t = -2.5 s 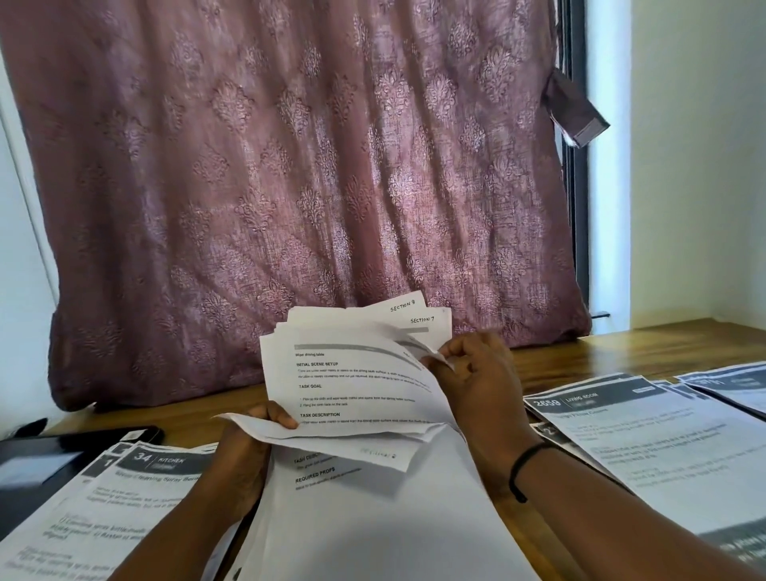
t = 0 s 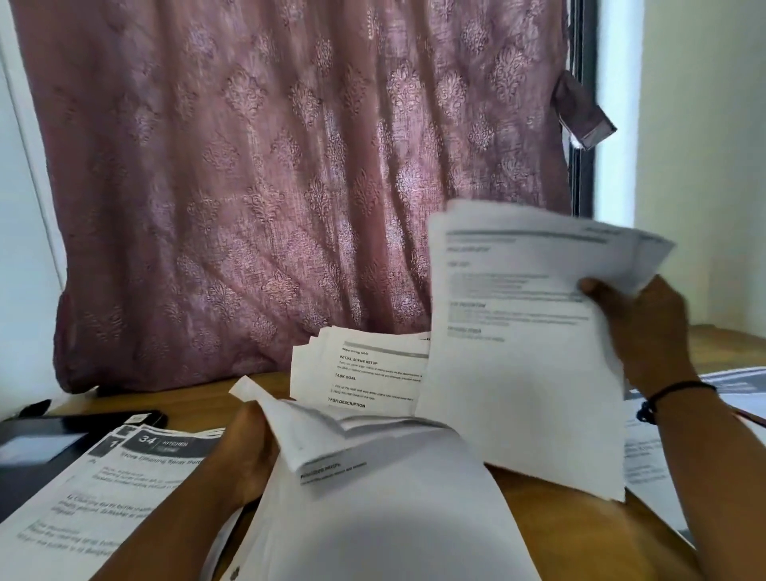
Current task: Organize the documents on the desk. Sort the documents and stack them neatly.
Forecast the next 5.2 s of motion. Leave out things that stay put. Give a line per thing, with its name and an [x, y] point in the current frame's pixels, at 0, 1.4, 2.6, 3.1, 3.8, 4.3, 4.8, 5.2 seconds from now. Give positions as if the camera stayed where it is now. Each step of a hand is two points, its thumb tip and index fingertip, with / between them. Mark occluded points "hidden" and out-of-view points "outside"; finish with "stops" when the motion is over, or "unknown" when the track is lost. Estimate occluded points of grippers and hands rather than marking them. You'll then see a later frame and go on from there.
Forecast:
stack of plain white text documents: [377, 467] [360, 461] hidden hidden hidden hidden outside outside
plain white text sheet: [533, 347] [545, 413] hidden hidden hidden hidden hidden hidden
left hand: [281, 409]/[305, 403] [308, 411]/[307, 399] [301, 264]/[309, 258] [332, 282]/[315, 274] [330, 328]/[338, 319] [353, 322]/[363, 328] [373, 463]/[370, 443] [397, 455]/[361, 376]
right hand: [584, 279]/[599, 267] [477, 353]/[473, 374] [444, 321]/[447, 314] [452, 315]/[458, 301] [448, 339]/[443, 334] [440, 327]/[435, 325] [478, 450]/[469, 446] [473, 436]/[493, 429]

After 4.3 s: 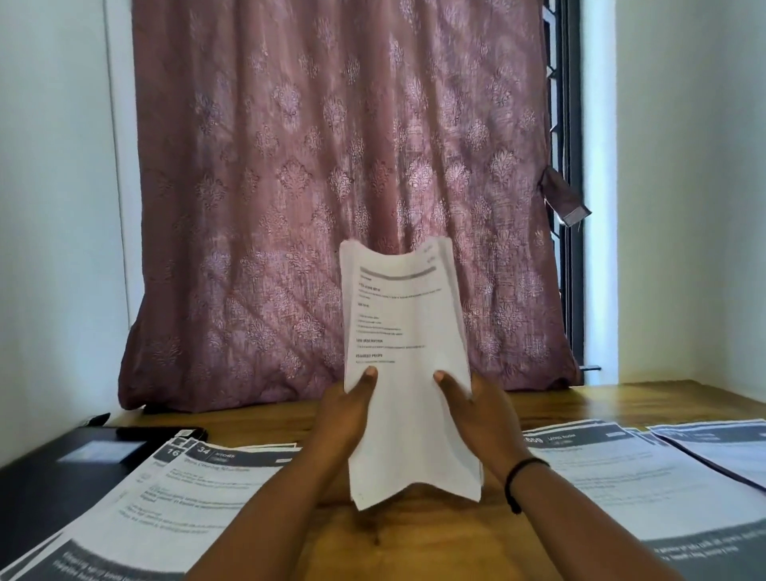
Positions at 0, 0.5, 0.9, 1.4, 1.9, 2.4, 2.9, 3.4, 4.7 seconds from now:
stack of plain white text documents: [407, 377] [433, 502] [476, 509] [596, 512] stops
stack of numbered documents with dark bands: [640, 497] [640, 497] [640, 497] [680, 518] [694, 535] [606, 335] [638, 395] [630, 414] [426, 502]
left hand: [373, 363]/[380, 369] [382, 478]/[380, 462] [401, 474]/[375, 407] [613, 454]/[604, 465] [643, 487]/[632, 478] [543, 306]/[543, 310] [560, 303]/[553, 297] [562, 372]/[558, 363] [354, 456]/[370, 445]
right hand: [437, 371]/[434, 369] [467, 474]/[461, 472] [464, 463]/[482, 461] [671, 479]/[693, 460] [668, 482]/[708, 477] [658, 319]/[656, 305] [684, 340]/[675, 336] [662, 397]/[653, 389] [468, 523]/[465, 522]

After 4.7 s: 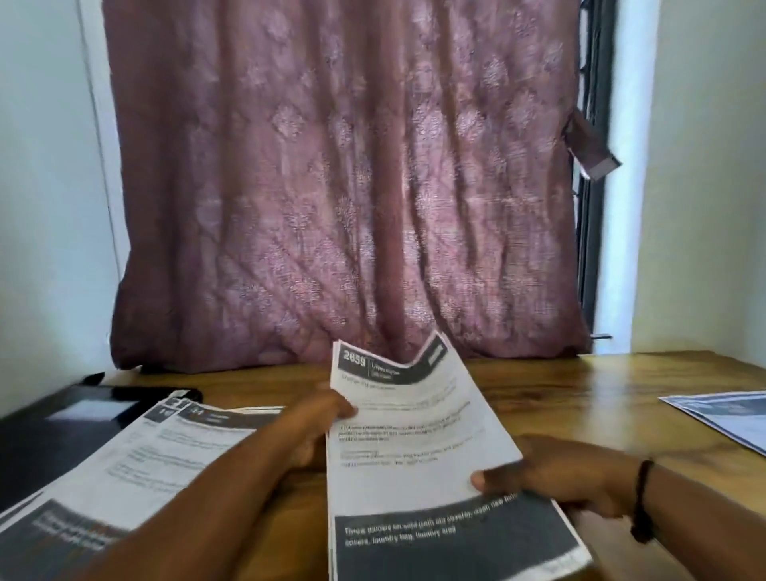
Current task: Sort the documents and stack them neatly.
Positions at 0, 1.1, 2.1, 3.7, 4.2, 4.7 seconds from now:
stack of numbered documents with dark bands: [425, 467] [421, 479] [415, 475] [422, 474] [417, 478] [416, 507]
sheet numbered 2384: hidden hidden [408, 387] [469, 357] [456, 409] [443, 464]
left hand: [350, 418]/[367, 407] [388, 435]/[390, 413] [379, 435]/[392, 418] [393, 442]/[396, 419] [389, 449]/[393, 427] [382, 417]/[386, 433]
right hand: [469, 490]/[465, 488] [423, 383]/[431, 381] [456, 428]/[452, 421] [471, 355]/[483, 366] unknown

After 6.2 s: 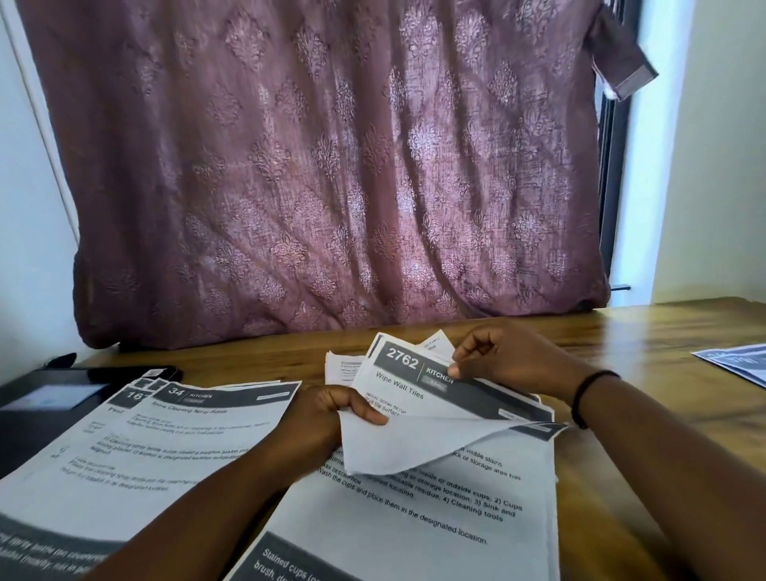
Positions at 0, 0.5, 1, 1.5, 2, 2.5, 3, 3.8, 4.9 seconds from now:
left hand: [374, 429]/[380, 425] [382, 433]/[389, 412] [382, 434]/[352, 395] [380, 423]/[388, 387] [385, 421]/[372, 376] [378, 425]/[401, 414] [372, 424]/[395, 418] [367, 425]/[382, 425] [366, 424]/[381, 422]
right hand: [443, 373]/[456, 368] [448, 355]/[451, 355] [487, 420]/[483, 412] [457, 357]/[451, 361] [459, 367]/[439, 364] [473, 397]/[461, 406] [456, 371]/[462, 353] [505, 397]/[492, 387] [486, 408]/[482, 401]

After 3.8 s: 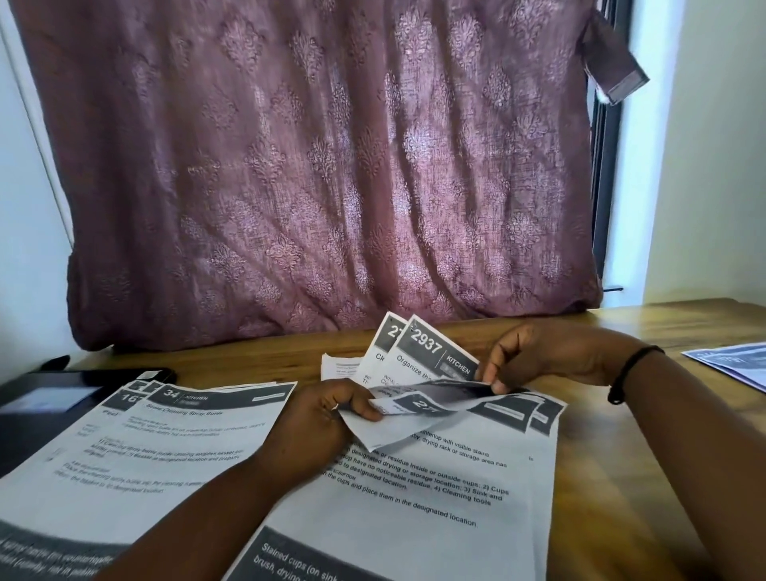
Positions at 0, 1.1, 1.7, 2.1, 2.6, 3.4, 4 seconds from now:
left hand: [362, 426]/[377, 425] [361, 425]/[376, 423] [361, 422]/[377, 418] [365, 416]/[382, 411] [369, 414]/[369, 411] [375, 417]/[382, 386] [376, 419]/[391, 390]
right hand: [498, 397]/[485, 387] [479, 408]/[476, 401] [459, 364]/[463, 370] [482, 365]/[480, 352] [460, 355]/[457, 355] [464, 347]/[468, 350] [474, 323]/[506, 326]

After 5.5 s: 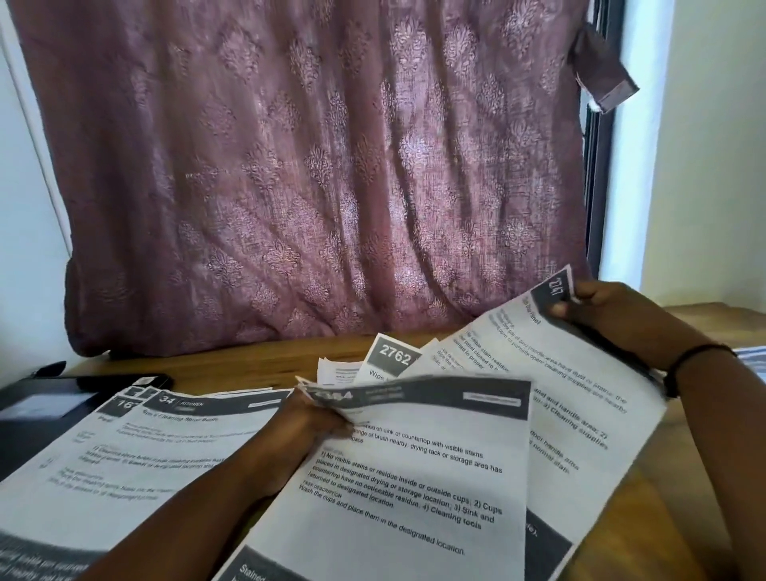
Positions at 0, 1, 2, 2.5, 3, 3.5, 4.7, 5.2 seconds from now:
stack of numbered documents with dark bands: [395, 491] [412, 486] [405, 468] [401, 477] [403, 472] [408, 466] [408, 284] [444, 347]
sheet numbered 2937: hidden hidden [630, 205] [557, 294] [536, 385] [447, 346] hidden hidden
left hand: [355, 441]/[365, 414] [377, 454]/[354, 430] [365, 434]/[351, 421] [358, 436]/[347, 410] [353, 439]/[362, 403] [359, 433]/[369, 396] [341, 218]/[344, 212] [398, 377]/[398, 364]
right hand: [547, 309]/[540, 311] [485, 386]/[475, 386] outside [690, 255]/[675, 251] [502, 343]/[505, 350] [463, 369]/[456, 371] [488, 237]/[486, 214] [480, 388]/[469, 377]

